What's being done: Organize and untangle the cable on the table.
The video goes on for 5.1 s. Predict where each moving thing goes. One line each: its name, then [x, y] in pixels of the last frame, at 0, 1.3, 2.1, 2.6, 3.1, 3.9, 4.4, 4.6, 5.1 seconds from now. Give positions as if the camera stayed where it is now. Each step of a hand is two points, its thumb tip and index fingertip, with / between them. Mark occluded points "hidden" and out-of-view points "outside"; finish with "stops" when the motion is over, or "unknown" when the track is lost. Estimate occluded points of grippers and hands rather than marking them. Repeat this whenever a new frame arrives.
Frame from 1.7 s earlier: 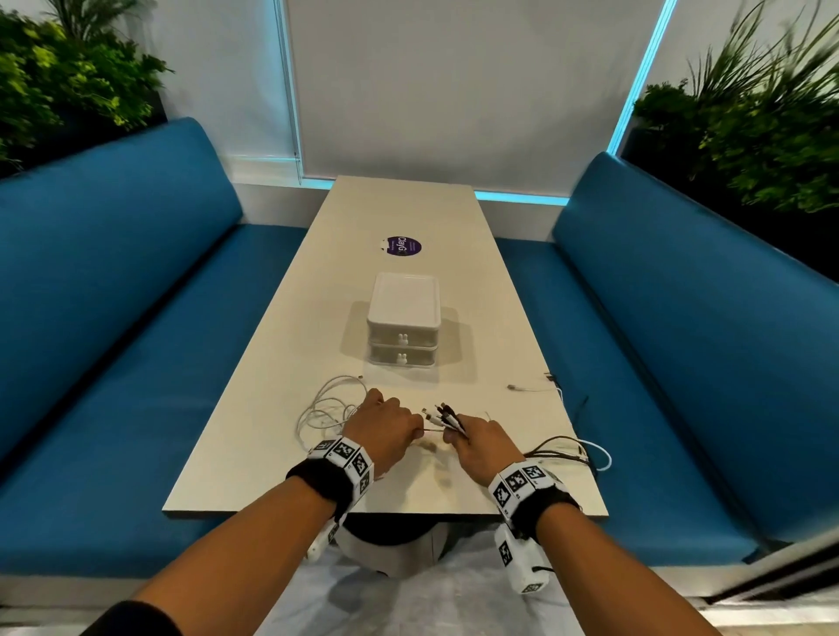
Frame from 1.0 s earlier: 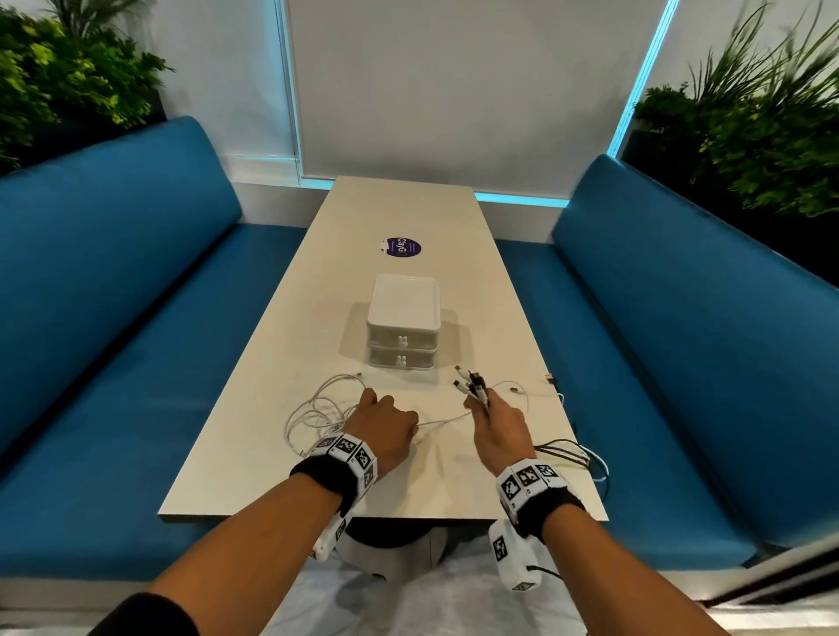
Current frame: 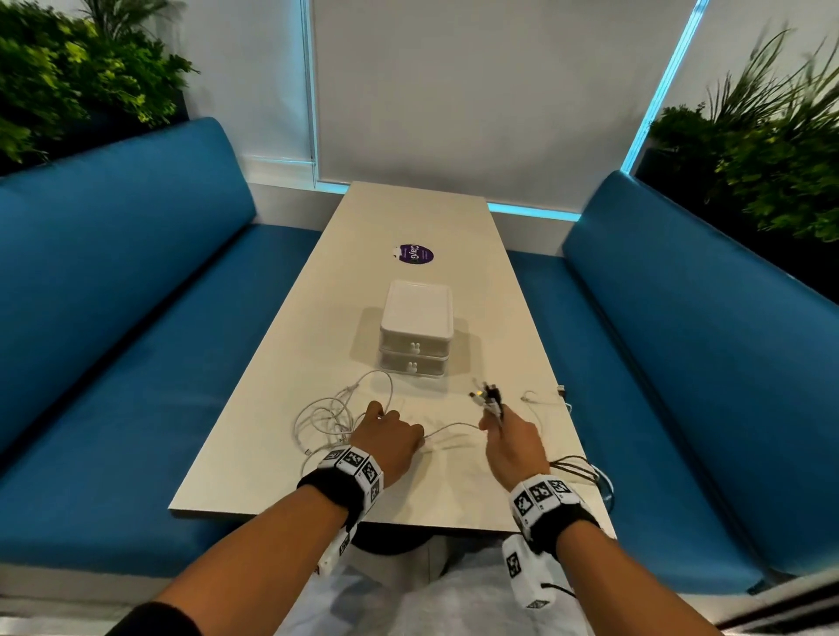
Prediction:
bundle of black and white cables: [492, 400] [464, 400] [443, 429] [473, 407] [494, 425] [484, 430] [525, 403] [469, 413] [435, 429]
thin white cable: [452, 425] [428, 402] [464, 408] [449, 433] [441, 428] [484, 378] hidden hidden hidden
thin white cable: [325, 418] [325, 418] [325, 418] [325, 418] [325, 418] [325, 418] [350, 458] [342, 466] [292, 419]
left hand: [406, 436]/[409, 439] [407, 436]/[402, 445] [430, 436]/[426, 435] [425, 431]/[416, 436] [407, 418]/[395, 427] [422, 438]/[423, 414] [385, 378]/[384, 394] [376, 406]/[375, 411] [360, 465]/[343, 451]
right hand: [490, 415]/[482, 426] [470, 410]/[473, 377] [451, 440]/[448, 438] [472, 416]/[467, 409] [504, 437]/[497, 435] [505, 440]/[498, 439] [522, 417]/[514, 430] [466, 423]/[457, 443] [434, 441]/[428, 462]

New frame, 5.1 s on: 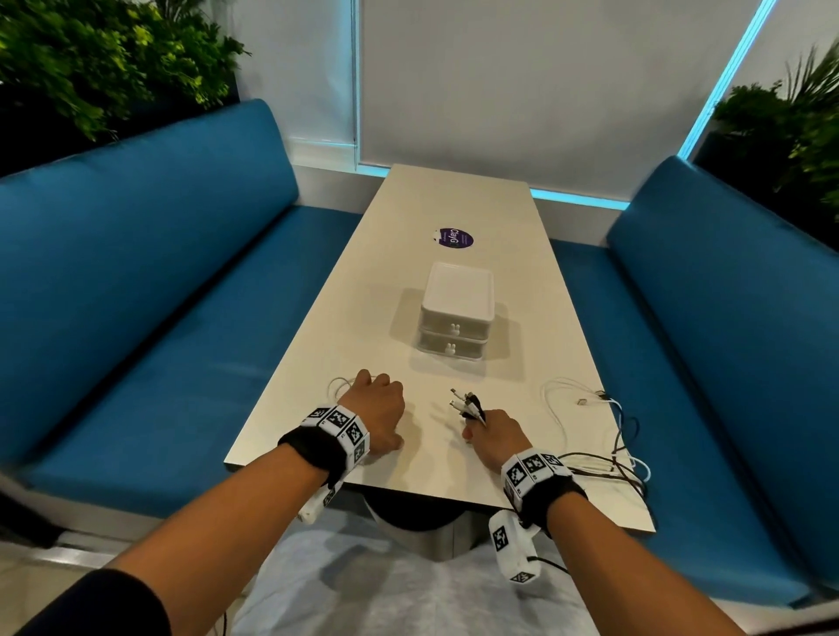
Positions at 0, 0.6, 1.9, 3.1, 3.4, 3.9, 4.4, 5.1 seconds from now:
bundle of black and white cables: [472, 409] [489, 386] [528, 383] [524, 385] [481, 397] [538, 408] [557, 371] [476, 388]
thin white cable: [340, 387] [460, 392] [490, 415] [490, 422] [468, 408] [488, 417] [501, 382] [472, 404]
left hand: [398, 438]/[382, 423] [446, 402]/[442, 398] [455, 412]/[451, 417] [450, 408]/[446, 414] [462, 416]/[461, 411] [449, 419]/[449, 417] [458, 417]/[452, 421] [459, 410]/[454, 418]
right hand: [471, 421]/[464, 440] [483, 398]/[474, 418] [526, 397]/[516, 398] [527, 398]/[532, 403] [483, 407]/[482, 415] [547, 418]/[547, 425] [553, 388]/[545, 387] [481, 402]/[469, 400]

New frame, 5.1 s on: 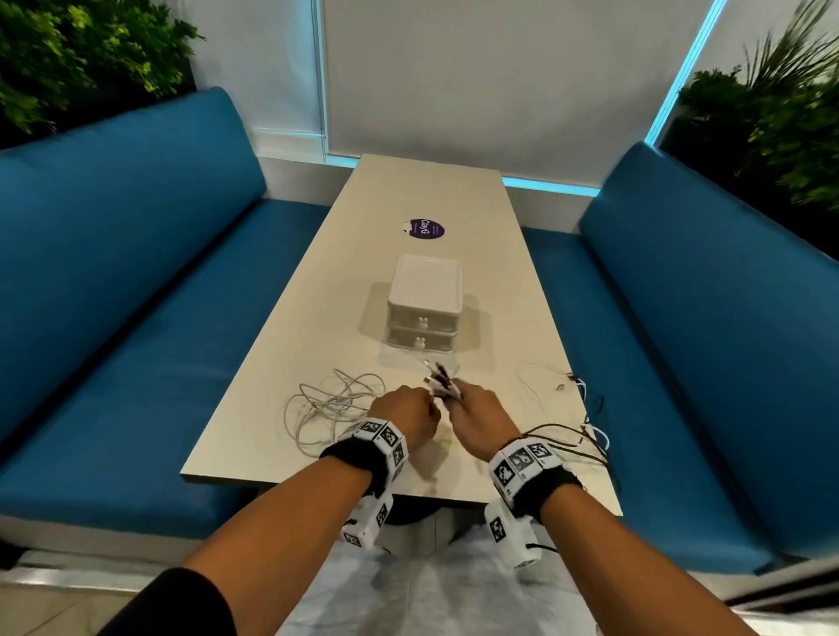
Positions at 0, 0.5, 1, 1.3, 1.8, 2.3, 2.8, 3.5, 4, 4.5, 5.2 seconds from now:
bundle of black and white cables: [443, 383] [458, 408] [499, 388] [449, 391] [489, 398] [451, 391] [481, 406] [479, 368] [455, 392] [494, 396] [466, 374]
thin white cable: [437, 400] [434, 410] [464, 403] [443, 403] [447, 404] [437, 397] [449, 406] [451, 384] [445, 399] [461, 401] [454, 395]
left hand: [428, 406]/[423, 414] [428, 403]/[415, 415] [437, 395]/[426, 405] [447, 400]/[436, 411] [411, 400]/[408, 410] [432, 395]/[426, 400] [436, 398]/[419, 406] [435, 383]/[421, 390] [444, 400]/[442, 405] [432, 391]/[425, 397] [445, 393]/[435, 396]
right hand: [449, 397]/[436, 395] [466, 418]/[465, 420] [514, 403]/[508, 393] [458, 405]/[449, 402] [500, 410]/[499, 407] [458, 405]/[450, 386] [498, 420]/[497, 408] [477, 389]/[469, 386] [459, 412]/[452, 420] [514, 407]/[510, 402] [468, 394]/[459, 384]

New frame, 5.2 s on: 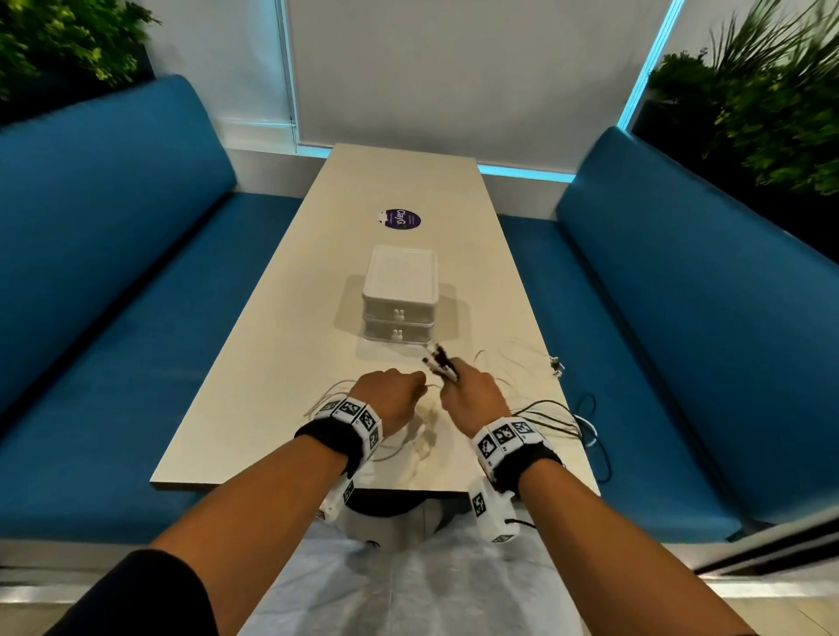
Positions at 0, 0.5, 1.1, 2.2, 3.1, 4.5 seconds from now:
bundle of black and white cables: [443, 365] [455, 385] [477, 396] [434, 388] [396, 392] [440, 369]
thin white cable: [433, 386] [426, 387] [525, 363] hidden hidden hidden
thin white cable: [332, 393] [332, 393] [332, 393] [362, 427] [364, 440] [347, 391]
left hand: [424, 384]/[414, 388] [407, 377]/[390, 388] [395, 372]/[392, 367] [362, 409]/[369, 397] [373, 400]/[375, 404] [413, 402]/[418, 405]
right hand: [446, 384]/[437, 374] [468, 398]/[468, 395] [500, 403]/[496, 398] [440, 403]/[441, 413] [387, 412]/[405, 415] [427, 383]/[428, 390]

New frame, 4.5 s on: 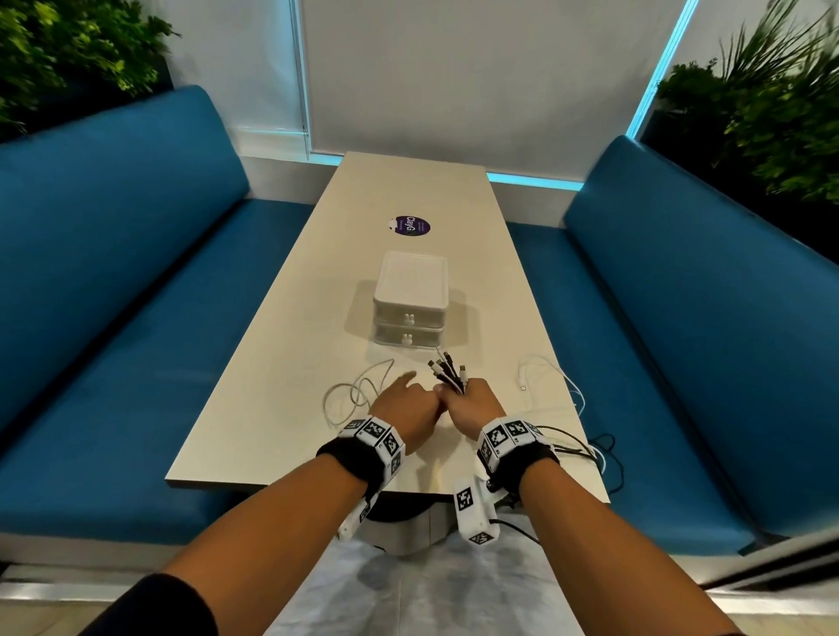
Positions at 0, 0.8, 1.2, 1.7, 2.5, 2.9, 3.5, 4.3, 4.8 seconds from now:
bundle of black and white cables: [450, 374] [455, 348] [426, 377] [453, 357] [480, 393] [478, 358] [455, 392] [458, 381] [468, 373]
thin white cable: [361, 392] [382, 379] [374, 367] [427, 399] [418, 397] [432, 385] [416, 400] [422, 398] [446, 395]
left hand: [422, 405]/[428, 409] [412, 420]/[411, 421] [424, 411]/[416, 406] [404, 398]/[399, 404] [369, 394]/[365, 396] [390, 405]/[382, 412] [378, 399]/[382, 402] [378, 398]/[377, 370] [440, 417]/[433, 409]
right hand: [437, 388]/[438, 395] [445, 358]/[440, 375] [430, 393]/[424, 399] [456, 379]/[457, 375] [496, 406]/[492, 398] [481, 375]/[485, 378] [476, 403]/[469, 397] [468, 394]/[464, 380] [478, 389]/[480, 380]

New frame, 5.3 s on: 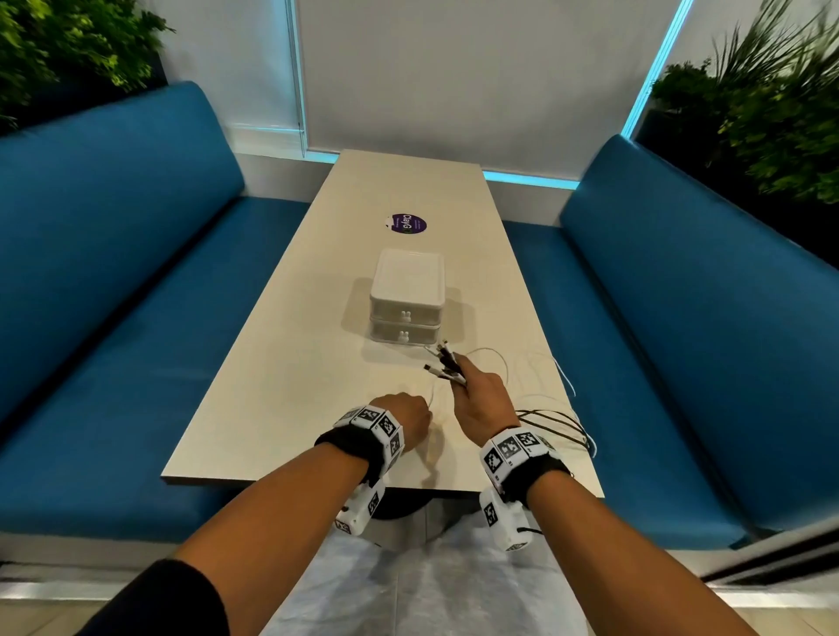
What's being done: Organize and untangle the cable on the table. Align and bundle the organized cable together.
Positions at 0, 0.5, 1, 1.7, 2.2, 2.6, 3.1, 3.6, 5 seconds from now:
bundle of black and white cables: [448, 366] [451, 386] [448, 373] [479, 379] [454, 384] [488, 374] [444, 366] [434, 364] [404, 320]
thin white cable: [433, 392] [430, 398] [441, 399] [445, 424] [433, 392] [454, 383] hidden hidden hidden
left hand: [423, 414]/[412, 416] [413, 399]/[405, 400] [426, 405]/[419, 415] [403, 402]/[412, 415] [423, 392]/[423, 406] [391, 362]/[394, 368] [469, 366]/[448, 367] [457, 354]/[442, 369] [423, 324]/[421, 358]
right hand: [454, 384]/[443, 357] [469, 392]/[462, 388] [456, 387]/[450, 382] [487, 391]/[482, 383] [465, 399]/[456, 391] [494, 384]/[490, 373] [447, 382]/[438, 386] [418, 399]/[414, 377] [426, 367]/[420, 353]

